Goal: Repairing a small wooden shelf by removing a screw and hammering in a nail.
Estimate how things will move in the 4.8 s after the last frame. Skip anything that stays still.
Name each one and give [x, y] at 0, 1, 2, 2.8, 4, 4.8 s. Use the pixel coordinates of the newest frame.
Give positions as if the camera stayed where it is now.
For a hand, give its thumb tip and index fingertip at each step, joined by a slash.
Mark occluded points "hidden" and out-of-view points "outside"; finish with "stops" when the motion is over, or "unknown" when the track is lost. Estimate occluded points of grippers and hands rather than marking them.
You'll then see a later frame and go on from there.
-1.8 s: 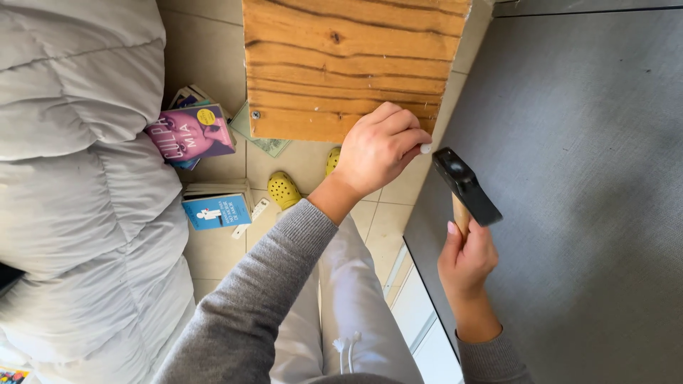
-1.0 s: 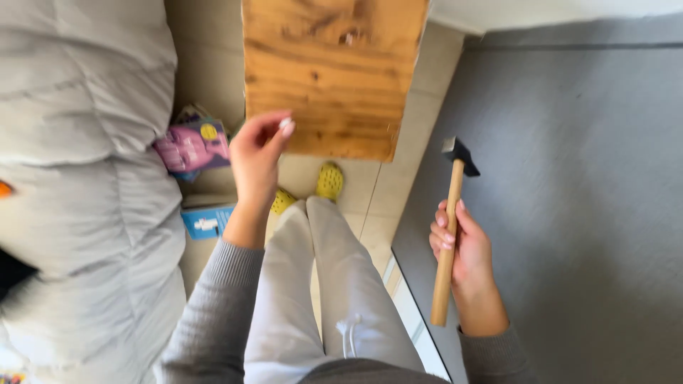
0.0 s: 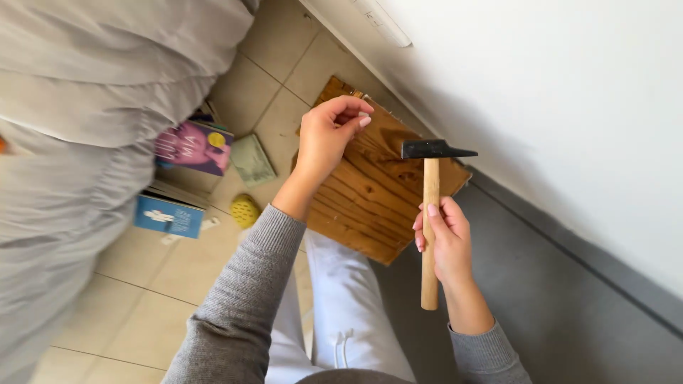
hammer with black head and wooden handle: [431, 197] [403, 162] [400, 164] [397, 162] [403, 164] [405, 165]
left hand: [367, 118]/[368, 110] [355, 124]/[360, 117] [358, 121]/[361, 120] [359, 131]/[360, 113] [349, 125]/[346, 109] [354, 124]/[348, 110]
right hand: [432, 206]/[423, 212] [399, 183]/[404, 182] [395, 182]/[401, 181] [393, 179]/[403, 172] [400, 180]/[409, 173] [398, 178]/[407, 167]

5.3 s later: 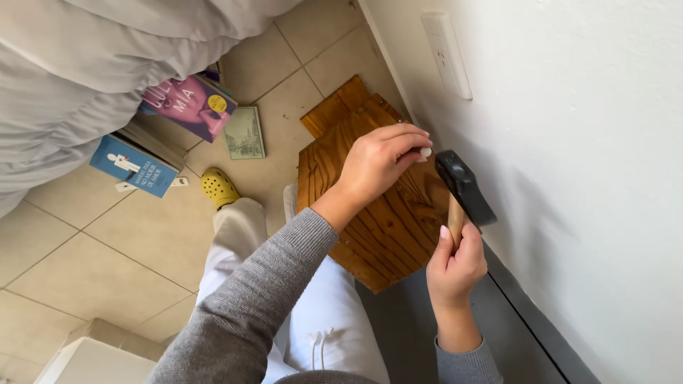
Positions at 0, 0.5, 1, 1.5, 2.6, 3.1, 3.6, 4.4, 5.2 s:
hammer with black head and wooden handle: [456, 213] [466, 212] [455, 201] [475, 211] [456, 209] [442, 201] [465, 216] [477, 217] [478, 204]
left hand: [423, 156]/[425, 142] [422, 182]/[412, 114] [420, 179]/[406, 116] [425, 180]/[409, 118] [419, 185]/[403, 126] [419, 181]/[404, 125] [418, 181]/[403, 124] [420, 178]/[404, 119] [428, 177]/[414, 115]
right hand: [443, 220]/[459, 215] [453, 227]/[472, 214] [452, 219]/[475, 196] [454, 220]/[477, 197] [440, 229]/[457, 202] [436, 226]/[451, 200] [458, 226]/[484, 209] [459, 218]/[479, 196] [453, 216]/[471, 191]

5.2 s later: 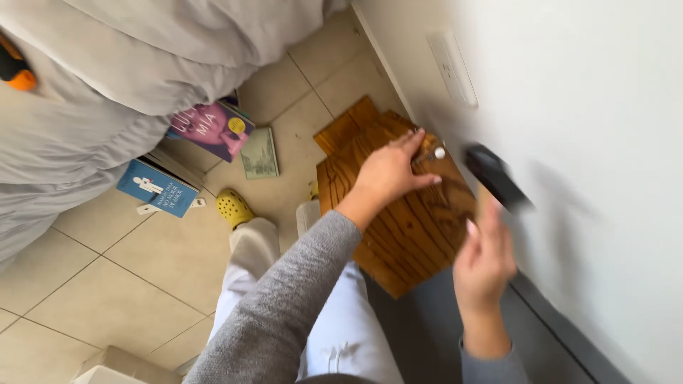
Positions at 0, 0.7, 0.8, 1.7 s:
hammer with black head and wooden handle: [487, 203] [453, 196] [454, 188] [475, 242]
left hand: [437, 183]/[419, 127] [432, 187]/[415, 132] [431, 183]/[413, 129] [391, 126]/[385, 130]
right hand: [464, 217]/[479, 190] [465, 220]/[473, 201] [454, 216]/[463, 179] [464, 260]/[486, 230]

